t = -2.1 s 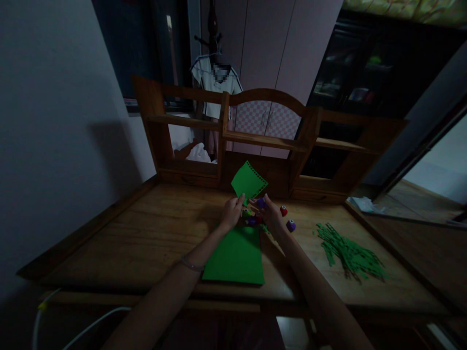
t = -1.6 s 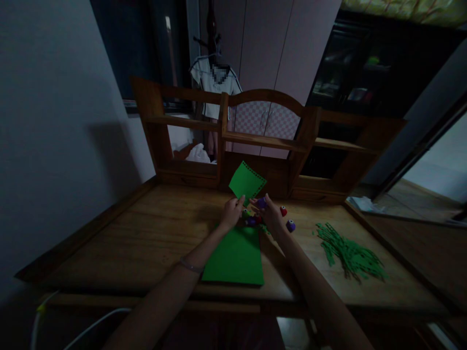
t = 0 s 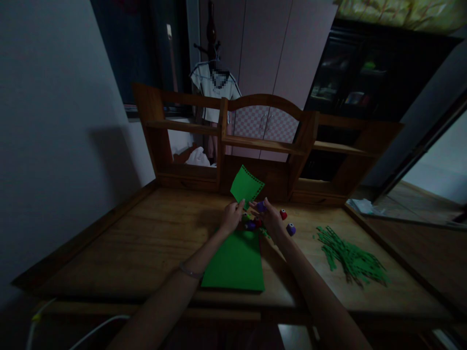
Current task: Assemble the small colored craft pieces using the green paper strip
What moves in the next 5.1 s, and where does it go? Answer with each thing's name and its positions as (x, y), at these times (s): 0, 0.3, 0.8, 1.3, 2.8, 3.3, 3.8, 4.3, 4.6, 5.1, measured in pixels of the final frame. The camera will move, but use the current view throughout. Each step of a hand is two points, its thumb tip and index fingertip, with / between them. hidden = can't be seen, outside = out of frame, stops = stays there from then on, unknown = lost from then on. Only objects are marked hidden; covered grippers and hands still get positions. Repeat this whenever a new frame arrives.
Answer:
green paper sheet with punched edges: (247, 186) (246, 184) (245, 185) (245, 185) (247, 186) (247, 186) (249, 187) (249, 188) (250, 187) (260, 191)
right hand: (267, 200)/(259, 203) (268, 199)/(257, 203) (268, 199)/(260, 206) (260, 204)/(258, 207) (258, 205)/(254, 210) (260, 204)/(254, 210) (260, 203)/(257, 212) (260, 203)/(256, 212) (258, 205)/(255, 211) (251, 210)/(254, 216)

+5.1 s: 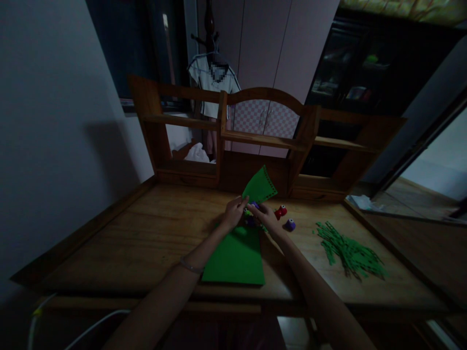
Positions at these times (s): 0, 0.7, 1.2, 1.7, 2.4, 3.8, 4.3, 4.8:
green paper sheet with punched edges: (260, 187) (259, 186) (259, 186) (259, 187) (260, 186) (256, 184) (250, 182) (248, 182)
right hand: (251, 206)/(254, 212) (250, 207)/(254, 214) (251, 207)/(253, 213) (252, 207)/(253, 214) (251, 207)/(254, 216) (251, 207)/(252, 213) (257, 202)/(254, 209) (269, 196)/(255, 207)

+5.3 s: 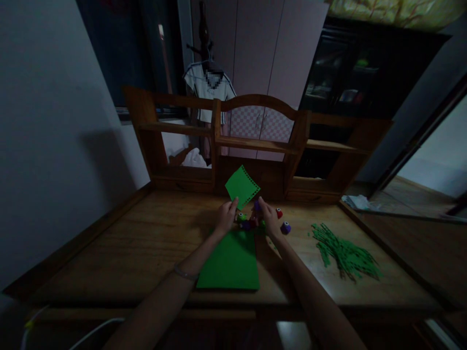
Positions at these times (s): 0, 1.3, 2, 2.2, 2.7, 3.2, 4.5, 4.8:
green paper sheet with punched edges: (242, 187) (241, 187) (241, 187) (241, 187) (241, 187) (241, 186) (226, 187) (227, 187)
right hand: (262, 201)/(254, 210) (250, 211)/(248, 216) stops

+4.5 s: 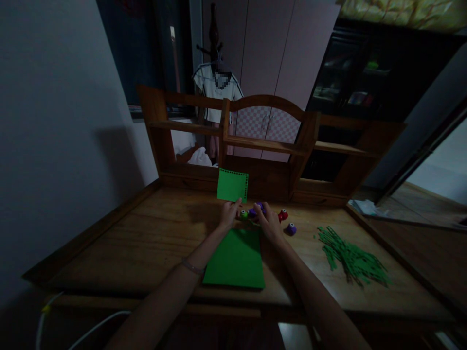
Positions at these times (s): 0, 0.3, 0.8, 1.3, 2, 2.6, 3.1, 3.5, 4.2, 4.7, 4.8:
small purple craft punch: (260, 207) (261, 207) (262, 207) (259, 207) (257, 209) (257, 210) (255, 211) stops
right hand: (259, 208)/(257, 211) (258, 209)/(257, 211) (259, 208)/(259, 210) (256, 209)/(257, 204) (254, 211)/(255, 206) (253, 211)/(254, 208) (252, 212)/(253, 209) (252, 212)/(253, 209) (252, 213)/(253, 211) stops

